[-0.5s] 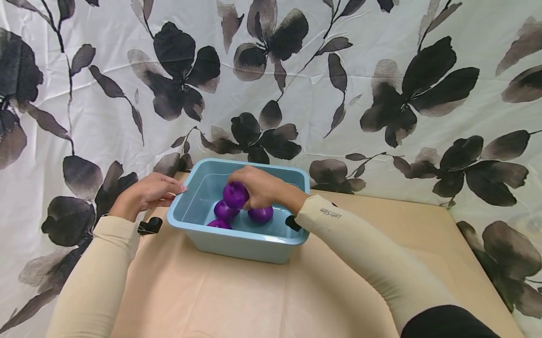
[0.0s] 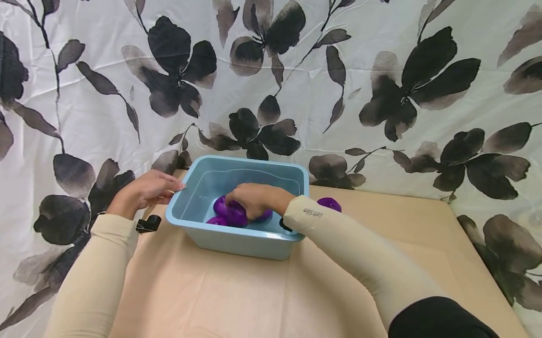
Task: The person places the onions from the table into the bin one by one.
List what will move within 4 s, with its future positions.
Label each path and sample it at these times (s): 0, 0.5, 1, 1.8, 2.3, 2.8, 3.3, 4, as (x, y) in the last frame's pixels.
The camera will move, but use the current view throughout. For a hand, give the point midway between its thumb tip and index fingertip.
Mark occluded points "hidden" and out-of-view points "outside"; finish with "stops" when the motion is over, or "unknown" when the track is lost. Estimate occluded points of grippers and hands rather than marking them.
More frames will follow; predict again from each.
purple onion with a pale patch: (236, 215) (244, 223) (278, 232) stops
purple onion: (329, 206) (329, 206) (329, 206) (327, 208) (328, 210) (330, 194) (323, 187) (267, 196)
right hand: (243, 214) (241, 216) (283, 177) (330, 207) (332, 211) (336, 196) (326, 189) (270, 199)

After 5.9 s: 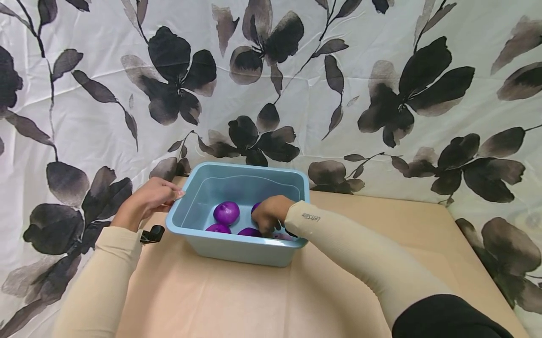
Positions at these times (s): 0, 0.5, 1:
right hand: (276, 232) (279, 238) (282, 222)

